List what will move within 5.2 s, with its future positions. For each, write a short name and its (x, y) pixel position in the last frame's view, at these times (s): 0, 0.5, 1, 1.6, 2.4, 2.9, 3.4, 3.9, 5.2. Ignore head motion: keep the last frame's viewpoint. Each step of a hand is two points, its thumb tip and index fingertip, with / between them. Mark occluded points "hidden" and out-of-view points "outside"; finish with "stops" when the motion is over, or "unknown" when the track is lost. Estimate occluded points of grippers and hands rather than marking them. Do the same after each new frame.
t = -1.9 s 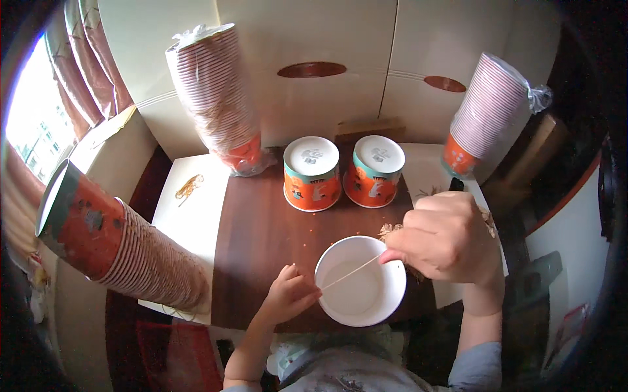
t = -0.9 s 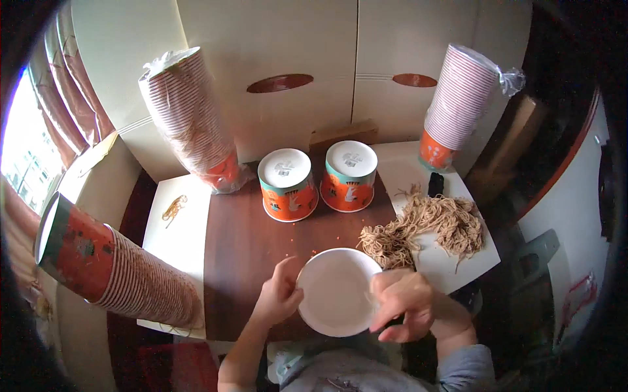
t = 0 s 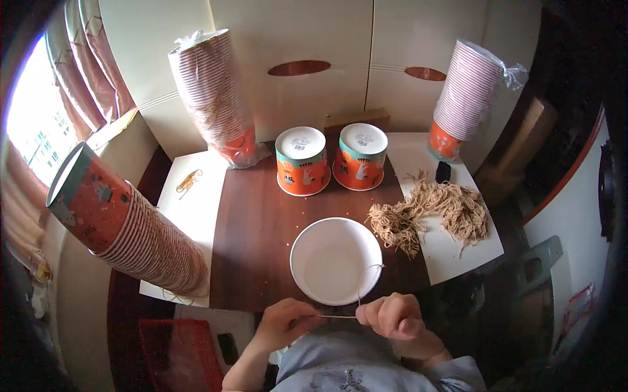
piece of tan twine: (355, 312) (352, 297) (331, 283) (337, 272) (338, 274) (318, 263) (301, 239) (300, 243) (291, 255)
left hand: (315, 320)/(317, 313) (301, 330)/(310, 324) (296, 286)/(301, 278) (290, 261)/(295, 253) (290, 262)/(293, 254) (264, 258)/(264, 260) (295, 249)/(297, 241) (296, 250)/(299, 249) (285, 266)/(284, 258)
right hand: (408, 327)/(392, 333) (330, 345)/(322, 319) (323, 287)/(322, 284) (306, 253)/(305, 252) (303, 255)/(301, 254) (312, 263)/(307, 257) (319, 243)/(313, 237) (314, 252)/(312, 248) (293, 252)/(297, 238)

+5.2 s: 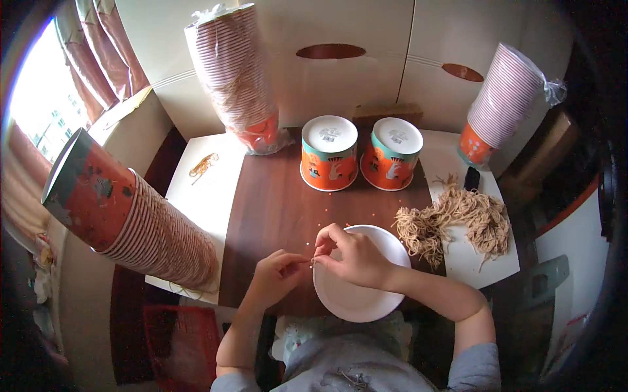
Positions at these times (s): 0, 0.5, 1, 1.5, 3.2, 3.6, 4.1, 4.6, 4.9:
left hand: (305, 270)/(304, 261) (304, 259)/(305, 250) (310, 262)/(313, 253) (303, 258)/(306, 263) (304, 263)/(308, 263) (304, 258)/(303, 257) (304, 263)/(301, 257) (309, 262)/(308, 261) (307, 258)/(307, 255)
right hand: (317, 260)/(322, 244) (317, 259)/(323, 243) (318, 255)/(323, 239) (322, 259)/(322, 251) (320, 259)/(319, 253) (323, 259)/(322, 255) stops

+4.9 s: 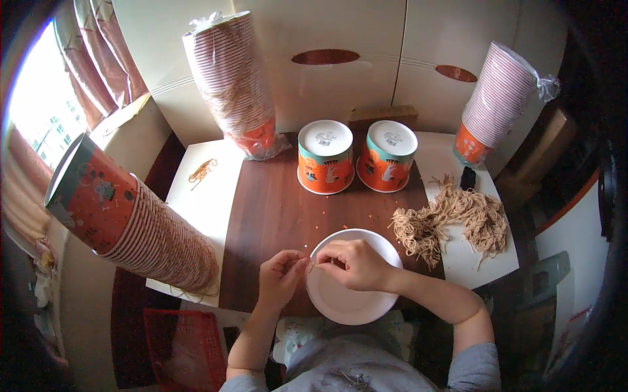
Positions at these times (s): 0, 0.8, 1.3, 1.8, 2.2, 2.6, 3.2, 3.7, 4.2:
orange paper bucket: (353, 279) (351, 281) (354, 282) (339, 256) (42, 97) (71, 171) (88, 188) stops
orange paper bucket: (325, 157) (325, 157) (325, 157) (325, 157) (325, 157) (325, 157) (325, 157) (321, 180) (330, 232)
piece of tan twine: (312, 264) (309, 261) (319, 266) (292, 272) (89, 223) hidden hidden hidden hidden
left hand: (305, 259)/(305, 257) (303, 269)/(299, 263) (308, 282)/(305, 276) (291, 243)/(287, 237) (41, 189)/(35, 189) (68, 227)/(64, 222) (62, 232)/(44, 214) (215, 236)/(181, 204) (281, 226)/(282, 218)
right hand: (322, 266)/(320, 261) (318, 261)/(319, 256) (333, 251)/(337, 245) (308, 292)/(302, 288) (160, 288)/(135, 270) (159, 295)/(155, 285) (281, 198)/(274, 179) (339, 167)/(344, 162) (378, 202)/(374, 204)

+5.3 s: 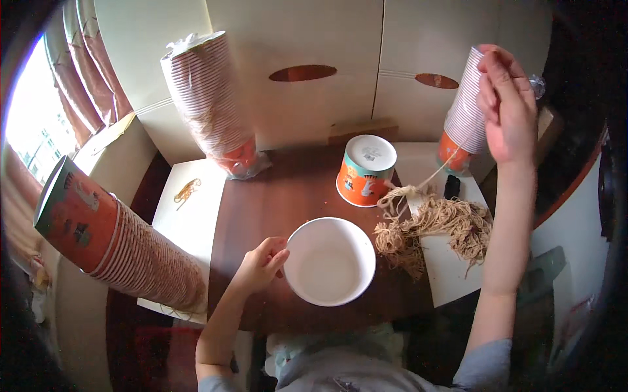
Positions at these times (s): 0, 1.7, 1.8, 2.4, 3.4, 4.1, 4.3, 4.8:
piece of tan twine: (440, 169) (348, 259) (348, 259) (349, 257) (301, 274) (291, 270) (288, 272) (277, 269)
left hand: (287, 252)/(284, 245) (284, 285)/(280, 276) (283, 285)/(280, 277) (277, 281)/(276, 280) (212, 273)/(212, 275) (284, 273)/(284, 270) (281, 272)/(282, 270) (274, 270)/(274, 272)
right hand: (492, 68)/(482, 57) (289, 273)/(293, 271) (289, 273)/(292, 271) (292, 275)/(289, 270) (361, 233)/(358, 221) (287, 256)/(290, 250) (291, 273)/(291, 263) (285, 294)/(290, 289)

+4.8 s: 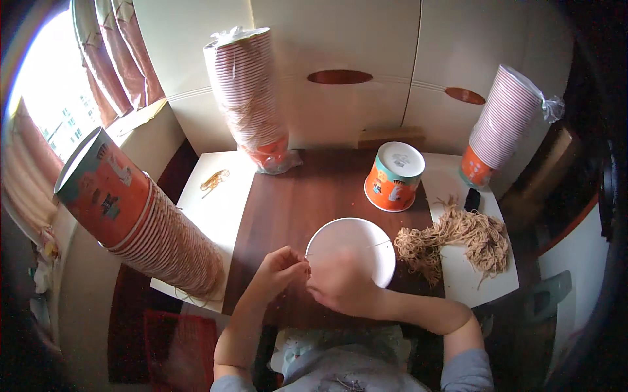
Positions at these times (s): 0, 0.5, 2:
orange paper bucket: (104, 188) (104, 188) (155, 121)
unwrapped stack of orange paper buckets: (147, 221) (147, 221) (181, 165)
left hand: (305, 262)/(305, 264) (301, 262)/(298, 259) (213, 221)/(181, 209)
right hand: (314, 287)/(320, 281) (310, 268)/(310, 256) (316, 266)/(317, 254)

